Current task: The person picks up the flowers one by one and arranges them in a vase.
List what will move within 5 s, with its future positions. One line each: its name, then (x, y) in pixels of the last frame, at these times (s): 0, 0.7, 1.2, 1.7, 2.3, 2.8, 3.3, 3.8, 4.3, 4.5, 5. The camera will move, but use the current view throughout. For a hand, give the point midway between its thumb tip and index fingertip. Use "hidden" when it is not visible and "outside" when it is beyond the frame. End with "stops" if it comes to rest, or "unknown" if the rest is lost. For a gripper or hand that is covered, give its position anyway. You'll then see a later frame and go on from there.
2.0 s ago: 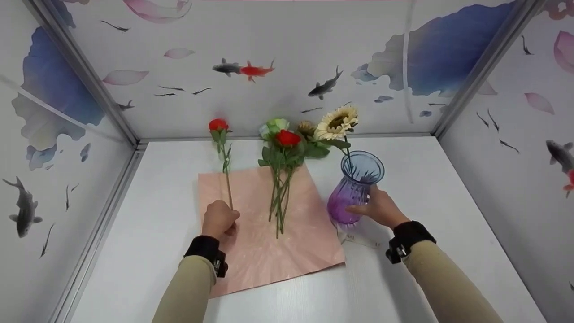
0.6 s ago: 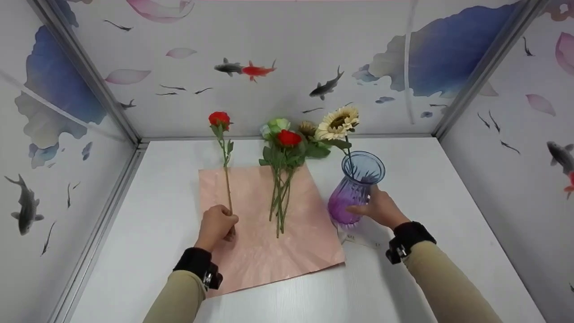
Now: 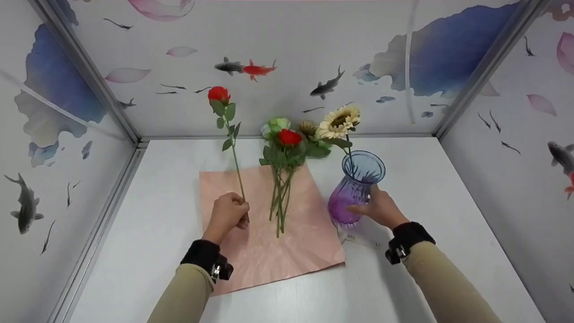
long-stemmed red rose: (231, 137) (253, 121) (259, 110) (267, 100) (275, 90) (289, 84) (304, 87) (308, 89) (323, 91) (311, 100) (314, 97)
left hand: (252, 206) (279, 197) (307, 189) (331, 176) (342, 163) (348, 161) stops

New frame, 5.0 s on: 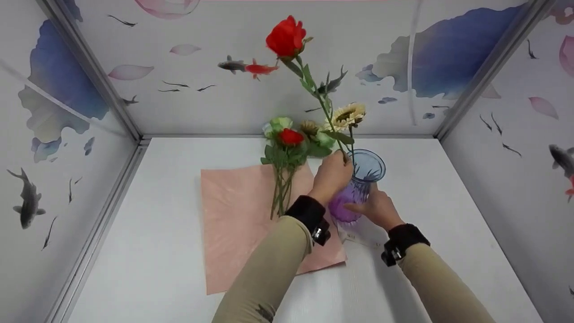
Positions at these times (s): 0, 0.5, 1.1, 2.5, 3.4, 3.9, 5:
long-stemmed red rose: (317, 96) (319, 101) (324, 115) (332, 130) (338, 131) (338, 136) (338, 136)
left hand: (352, 163) (355, 165) (355, 156) (344, 142) (347, 155) (337, 162) (287, 189)

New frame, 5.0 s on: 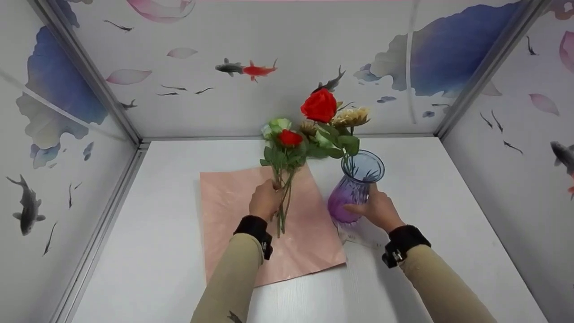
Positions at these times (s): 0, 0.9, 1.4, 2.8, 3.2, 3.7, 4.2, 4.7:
long-stemmed pale green rose: (305, 157) (305, 157) (305, 157) (303, 158) (300, 160) (297, 164) (294, 169) (294, 171)
left hand: (286, 190) (286, 210) (285, 216) (276, 190) (270, 187) (266, 198) (264, 209) (265, 210)

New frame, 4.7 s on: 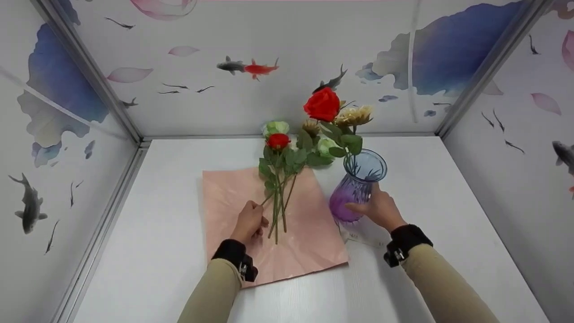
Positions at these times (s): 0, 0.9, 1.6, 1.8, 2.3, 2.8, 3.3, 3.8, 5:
long-stemmed pale green rose: (296, 170) (293, 172) (291, 169) (290, 172) (293, 187) (297, 187) (294, 184) (289, 180) (267, 187)
left hand: (267, 209) (274, 200) (267, 206) (264, 209) (260, 216) (255, 213) (252, 204) (251, 192) (207, 207)

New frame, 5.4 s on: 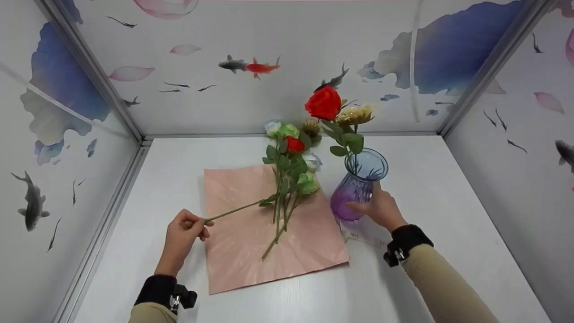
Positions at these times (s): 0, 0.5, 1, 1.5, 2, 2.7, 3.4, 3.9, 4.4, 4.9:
long-stemmed pale green rose: (266, 201) (268, 207) (274, 211) (257, 184) (241, 164) (224, 160) (227, 140) (249, 119) (264, 114) (288, 104)
left hand: (209, 220) (223, 231) (232, 242) (249, 242) (256, 227) (260, 212) (287, 182) (311, 167) (328, 158) (342, 156)

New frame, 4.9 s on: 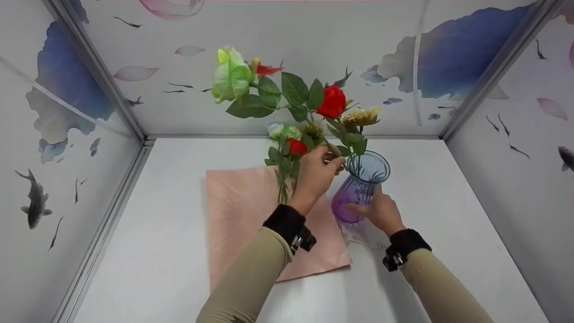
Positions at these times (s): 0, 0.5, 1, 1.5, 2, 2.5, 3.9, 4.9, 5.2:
long-stemmed pale green rose: (292, 106) (313, 102) (321, 100) (326, 97) (330, 102) (333, 106) (251, 212) stops
left hand: (345, 159) (355, 157) (354, 157) (354, 162) (356, 166) (360, 170) (331, 171) (257, 206) (252, 208)

